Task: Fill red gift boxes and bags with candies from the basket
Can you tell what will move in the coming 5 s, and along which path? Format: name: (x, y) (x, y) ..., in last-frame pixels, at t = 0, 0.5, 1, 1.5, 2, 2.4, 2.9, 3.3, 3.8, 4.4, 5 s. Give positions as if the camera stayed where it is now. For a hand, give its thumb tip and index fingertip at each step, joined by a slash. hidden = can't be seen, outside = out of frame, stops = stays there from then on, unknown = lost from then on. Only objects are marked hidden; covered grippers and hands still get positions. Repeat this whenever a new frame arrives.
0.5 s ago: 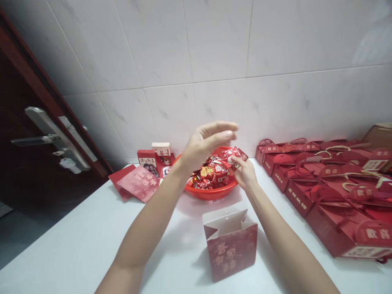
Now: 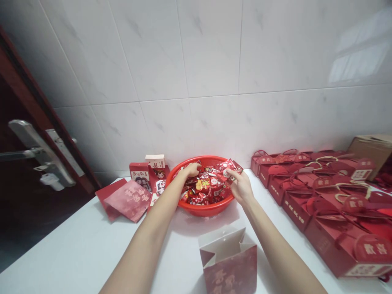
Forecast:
left hand: (199, 175)/(203, 172) (201, 171)/(198, 170) (197, 174)/(197, 175) (191, 188)/(192, 184) (196, 186)/(194, 184) (200, 171)/(198, 169) (196, 169)/(198, 169) (188, 196)/(191, 197) (202, 184)/(197, 187) (198, 183)/(201, 175) (203, 191)/(200, 194)

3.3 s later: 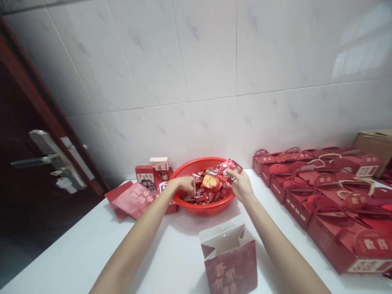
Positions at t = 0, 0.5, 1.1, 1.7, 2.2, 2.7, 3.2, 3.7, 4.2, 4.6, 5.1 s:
red paper gift bag with gold characters: (230, 261) (230, 261) (230, 261) (230, 261) (230, 261) (230, 261) (230, 261) (230, 261) (232, 252) (210, 228) (215, 222)
bunch of red candy packets: (232, 169) (232, 169) (232, 169) (231, 169) (240, 170) (240, 181) (226, 182) (233, 182) (236, 202) (245, 194) (239, 193)
left hand: (191, 196)/(193, 197) (204, 184)/(200, 187) (200, 183)/(203, 176) (205, 190)/(202, 193) (200, 179)/(199, 183) (198, 181)/(201, 186) (199, 177)/(202, 183) (207, 187)/(210, 189) (225, 249)/(214, 249) (221, 215)/(213, 224) (213, 226)/(217, 208)
right hand: (226, 169)/(230, 167) (226, 170)/(230, 168) (225, 170)/(229, 168) (223, 171)/(227, 168) (236, 172)/(239, 167) (234, 185)/(236, 169) (219, 189)/(221, 171) (230, 190)/(231, 170) (239, 220)/(232, 186) (245, 207)/(242, 176) (239, 207)/(236, 178)

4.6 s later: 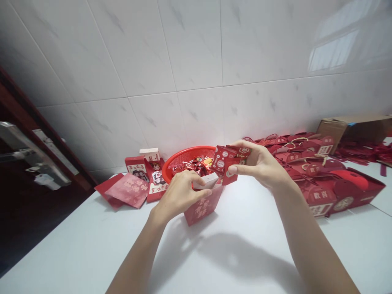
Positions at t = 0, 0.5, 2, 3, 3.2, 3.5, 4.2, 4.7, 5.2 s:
red paper gift bag with gold characters: (203, 202) (207, 198) (206, 198) (206, 198) (208, 199) (211, 199) (231, 211) (238, 215) (239, 220)
bunch of red candy packets: (230, 163) (226, 163) (205, 180) hidden hidden hidden hidden hidden hidden
left hand: (212, 187)/(206, 195) (206, 197)/(208, 184) (202, 197)/(204, 181) (202, 193)/(205, 181) (200, 192)/(205, 182) (203, 185)/(208, 181) (220, 195)/(217, 178) (223, 199)/(222, 191) (221, 196)/(220, 185)
right hand: (229, 171)/(227, 151) (225, 172)/(223, 153) (205, 177)/(203, 175) (213, 176)/(207, 177) (214, 172)/(211, 168) (227, 183)/(224, 168) (241, 197)/(237, 194) (247, 188)/(245, 195) (249, 195)/(247, 198)

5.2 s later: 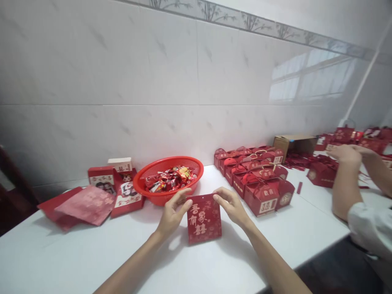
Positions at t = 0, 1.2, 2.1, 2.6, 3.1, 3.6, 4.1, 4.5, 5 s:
red paper gift bag with gold characters: (204, 218) (301, 182) (303, 179) (303, 179) (303, 179) (303, 179) hidden hidden hidden
flat pinkish-red gift bag: (88, 205) (88, 205) (88, 205) (88, 205) (88, 205) (88, 205) (73, 215) (55, 229) (55, 229)
left hand: (190, 200)/(191, 191) (197, 214)/(198, 217) (199, 217)/(200, 220) (200, 218)/(201, 221) (200, 218)/(201, 222) (186, 214)/(190, 214) unknown
right hand: (214, 196)/(213, 200) (315, 173)/(313, 170) (289, 193)/(278, 181) (279, 180)/(279, 183) (280, 186)/(280, 184) (270, 180)/(270, 178) (186, 280)/(173, 275) (183, 274)/(174, 271) (183, 274)/(174, 276)

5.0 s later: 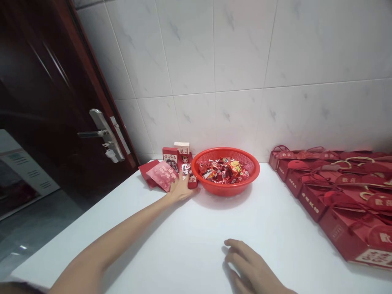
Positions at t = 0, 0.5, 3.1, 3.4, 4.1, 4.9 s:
red gift box with cartoon couple: (188, 175) hidden (233, 231) (232, 226) stops
right hand: (234, 269)/(226, 266) (241, 252)/(232, 241) (252, 217)/(245, 213) unknown

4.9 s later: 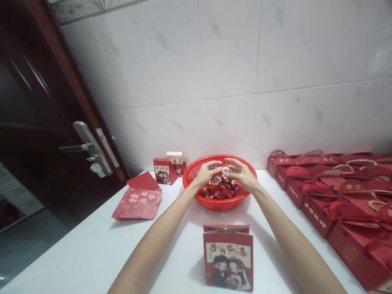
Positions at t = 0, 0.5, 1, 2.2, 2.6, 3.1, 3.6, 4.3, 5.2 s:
handful of red and white wrapped candies: (226, 171) (238, 166) (239, 165) (233, 169) (229, 170) (228, 172) (225, 175) (229, 173) (232, 170)
left hand: (225, 169)/(223, 164) (227, 190)/(231, 189) unknown
right hand: (225, 175)/(224, 161) (236, 165)/(236, 159) (237, 164)/(239, 158) (231, 168)/(231, 163) (231, 169)/(231, 164) (231, 171)/(229, 166) (228, 175)/(225, 169) (230, 167)/(231, 168) (231, 162)/(233, 166)

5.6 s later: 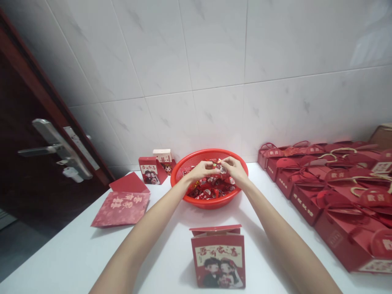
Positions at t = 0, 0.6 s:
left hand: (223, 173)/(220, 172) (219, 180)/(215, 174)

